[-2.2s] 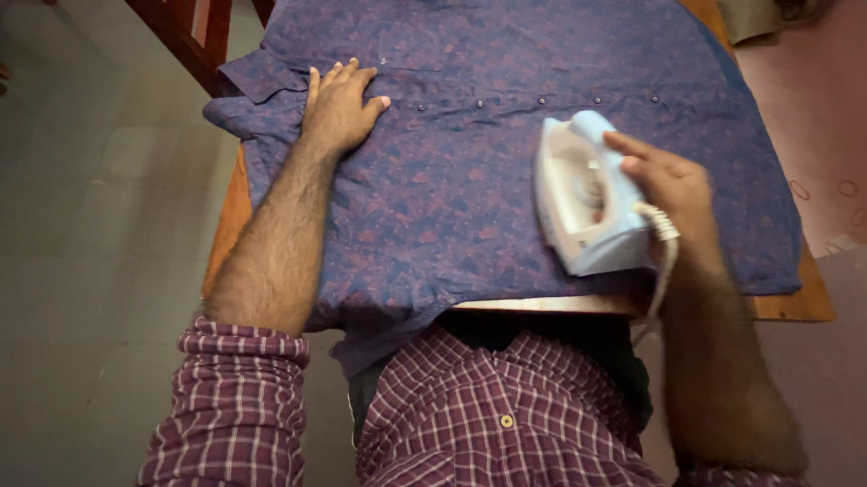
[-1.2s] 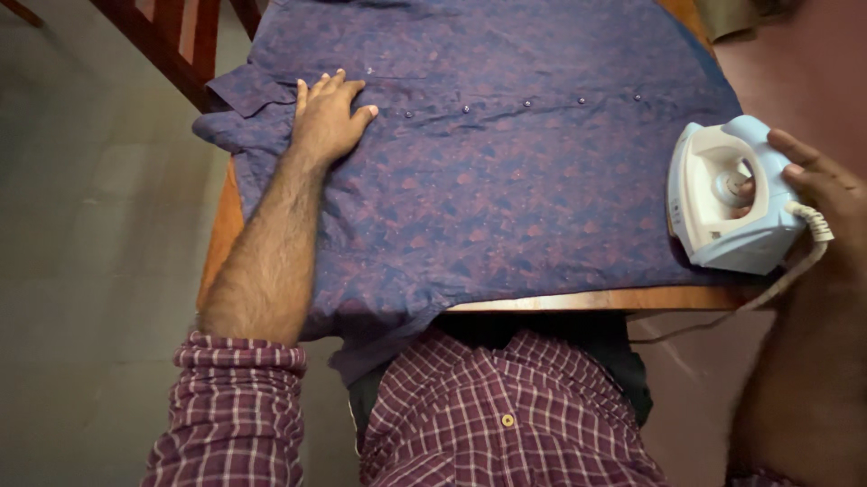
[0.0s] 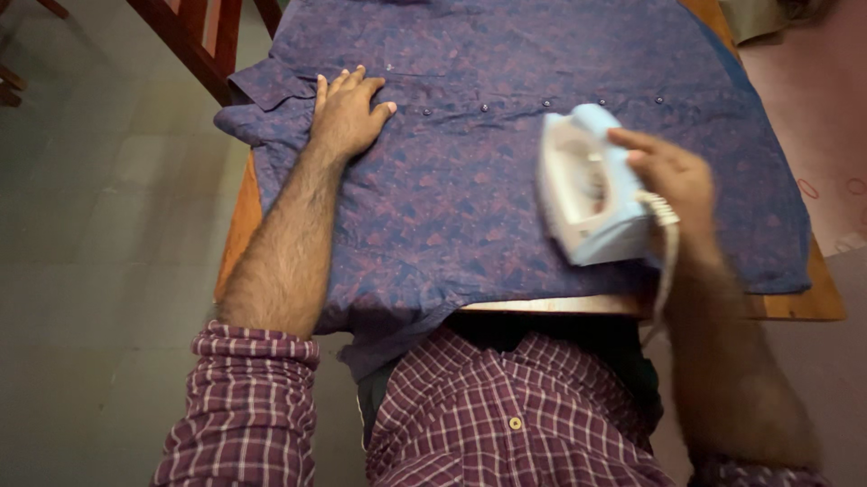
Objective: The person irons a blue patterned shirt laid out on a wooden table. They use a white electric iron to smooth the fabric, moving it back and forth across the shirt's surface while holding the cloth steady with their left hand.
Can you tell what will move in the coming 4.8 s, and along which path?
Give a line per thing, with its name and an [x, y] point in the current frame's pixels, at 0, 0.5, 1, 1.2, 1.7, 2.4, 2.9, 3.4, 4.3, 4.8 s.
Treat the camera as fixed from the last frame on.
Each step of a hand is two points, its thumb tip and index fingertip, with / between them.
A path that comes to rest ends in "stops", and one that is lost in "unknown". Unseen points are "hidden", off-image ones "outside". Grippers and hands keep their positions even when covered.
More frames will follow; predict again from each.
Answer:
white and light blue electric iron: [592, 185] [766, 190] [610, 180] [507, 198] [550, 198] [751, 195] [620, 183] [512, 199] [751, 195] [655, 185]
right hand: [632, 157]/[614, 137] [835, 164]/[812, 138] [656, 163]/[642, 135] [537, 173]/[518, 149] [581, 170]/[566, 147] [816, 170]/[803, 147] [663, 158]/[652, 133] [537, 172]/[519, 149] [818, 167]/[807, 140] [713, 164]/[704, 138]

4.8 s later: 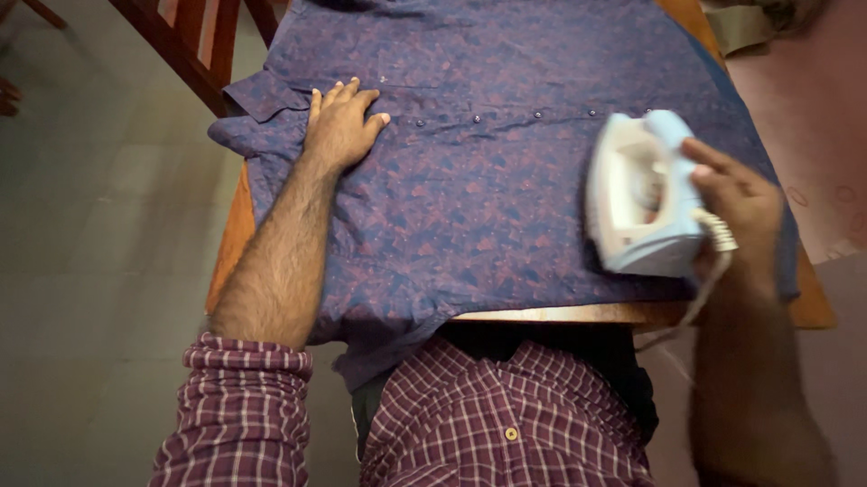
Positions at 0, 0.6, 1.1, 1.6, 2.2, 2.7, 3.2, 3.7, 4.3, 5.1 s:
white and light blue electric iron: [645, 195] [513, 216] [646, 201] [722, 212] [540, 198] [499, 215] [651, 201] [723, 202] [728, 204] [734, 207]
right hand: [700, 174]/[691, 150] [535, 189]/[517, 168] [695, 172]/[683, 149] [784, 187]/[779, 164] [578, 177]/[564, 153] [520, 184]/[501, 162] [699, 174]/[686, 152] [788, 176]/[776, 154] [792, 179]/[781, 157] [802, 180]/[791, 155]

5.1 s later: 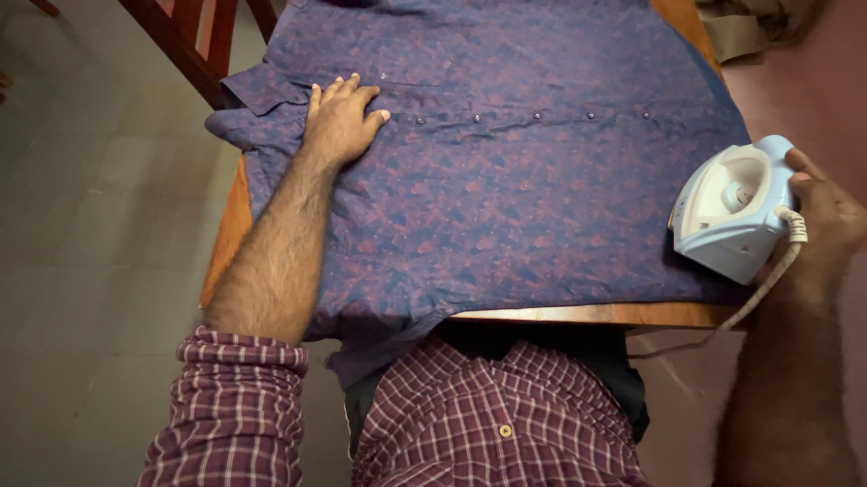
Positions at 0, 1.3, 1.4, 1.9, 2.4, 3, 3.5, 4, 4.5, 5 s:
white and light blue electric iron: [733, 208] [507, 218] [500, 220] [505, 226] [504, 186] [516, 170] [517, 185] [526, 229] [534, 231] [547, 184]
left hand: [386, 115]/[374, 88] [385, 117]/[373, 89] [385, 117]/[374, 89] [387, 115]/[376, 87] [408, 130]/[372, 82] [420, 141]/[436, 128] [422, 144]/[435, 126] [423, 148]/[432, 125] stops
right hand: [801, 183]/[789, 158] [523, 211]/[511, 162] [514, 215]/[507, 168] [470, 224]/[482, 183] [463, 163]/[496, 133] [478, 134]/[520, 111] [476, 171]/[504, 135] [496, 235]/[506, 194] [506, 238]/[514, 195] [508, 156]/[547, 124]

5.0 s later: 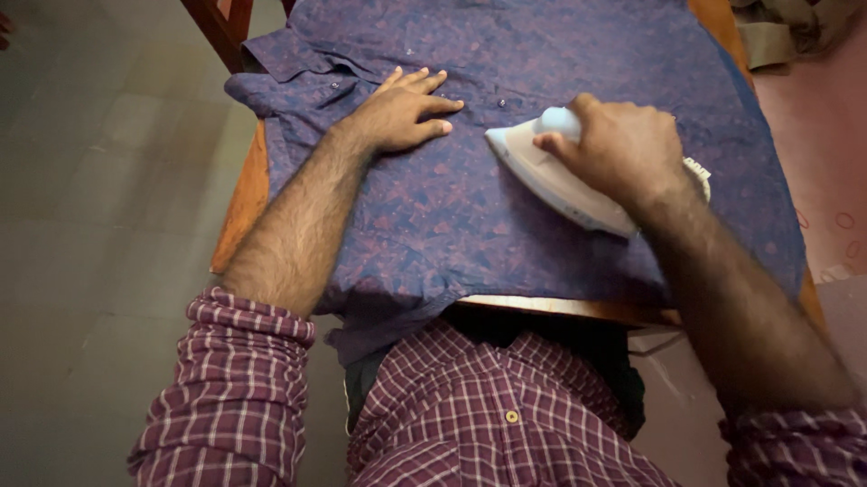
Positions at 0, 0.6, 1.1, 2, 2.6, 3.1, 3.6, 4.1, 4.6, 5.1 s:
white and light blue electric iron: [574, 173] [590, 161] [601, 196] [670, 179] [679, 181] [692, 221] [690, 205] [696, 163] [705, 171] [716, 171]
left hand: [449, 133]/[459, 106] [476, 163]/[487, 113] [475, 164]/[486, 112] [478, 173]/[486, 111] [477, 173]/[485, 110] [477, 173]/[484, 111] [477, 173]/[484, 110] [477, 174]/[486, 111] [477, 173]/[483, 106] [478, 169]/[480, 102]
right hand: [538, 142]/[579, 111] [556, 122]/[605, 109] [570, 184]/[601, 149] [642, 142]/[693, 124] [658, 153]/[704, 122] [681, 198]/[699, 190] [689, 155]/[697, 160] [703, 80]/[736, 105] [699, 126]/[729, 121] [698, 140]/[746, 133]

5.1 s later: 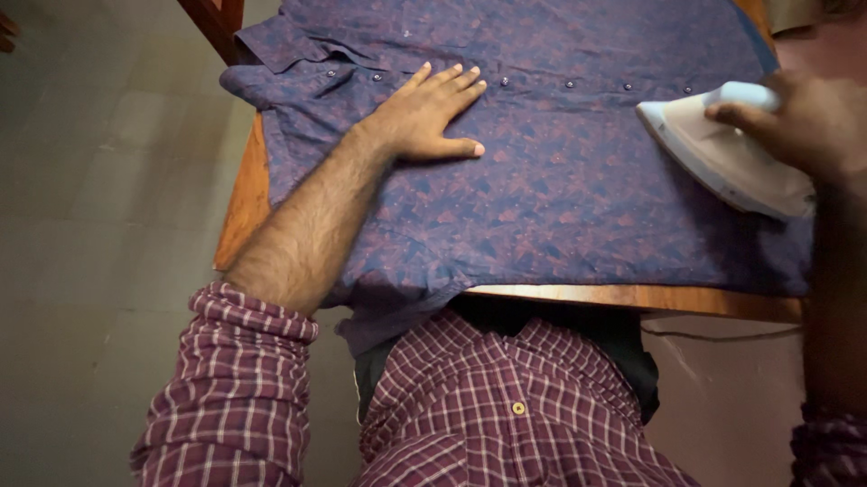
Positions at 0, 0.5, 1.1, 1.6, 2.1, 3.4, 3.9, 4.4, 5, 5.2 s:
white and light blue electric iron: [730, 149] [753, 158] [799, 164] [809, 162] [767, 157] [624, 178] [770, 197] [797, 197] [614, 177] [550, 197]
left hand: [480, 156]/[480, 86] [478, 154]/[478, 88] [473, 137]/[474, 87] [471, 136]/[472, 87] [467, 135]/[470, 88] [419, 66]/[403, 74] stops
right hand: [711, 117]/[762, 107] [732, 120]/[773, 115] [777, 124]/[799, 116] [833, 147]/[834, 135] [813, 146]/[789, 120] [665, 147]/[641, 132] [829, 170]/[814, 155] [860, 171]/[847, 146] [676, 161]/[650, 131] [595, 174]/[567, 153]

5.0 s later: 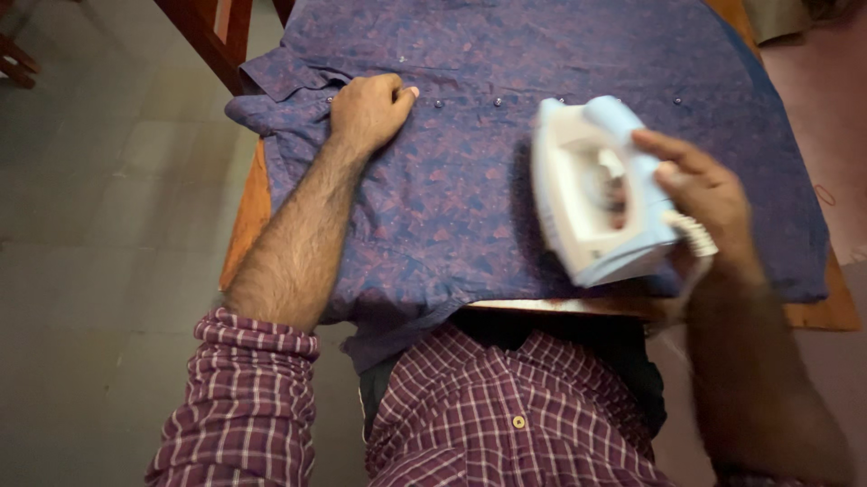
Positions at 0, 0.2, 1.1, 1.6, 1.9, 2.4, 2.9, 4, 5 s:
white and light blue electric iron: [603, 189] [540, 211] [755, 219] [771, 213] [756, 209] [598, 189] [653, 178] [770, 171] [450, 202]
left hand: [415, 90]/[397, 100] [416, 89]/[398, 99] [415, 88]/[397, 97] [414, 87]/[396, 97] [414, 89]/[396, 97] [415, 88]/[397, 97] [415, 88]/[398, 96] [416, 93]/[397, 100] [393, 71]/[398, 89]
right hand: [662, 173]/[637, 145] [582, 187]/[556, 167] [827, 196]/[808, 178] [842, 197]/[824, 175] [823, 186]/[808, 160] [645, 159]/[620, 142] [705, 146]/[687, 130] [848, 169]/[836, 134] [469, 174]/[442, 155]

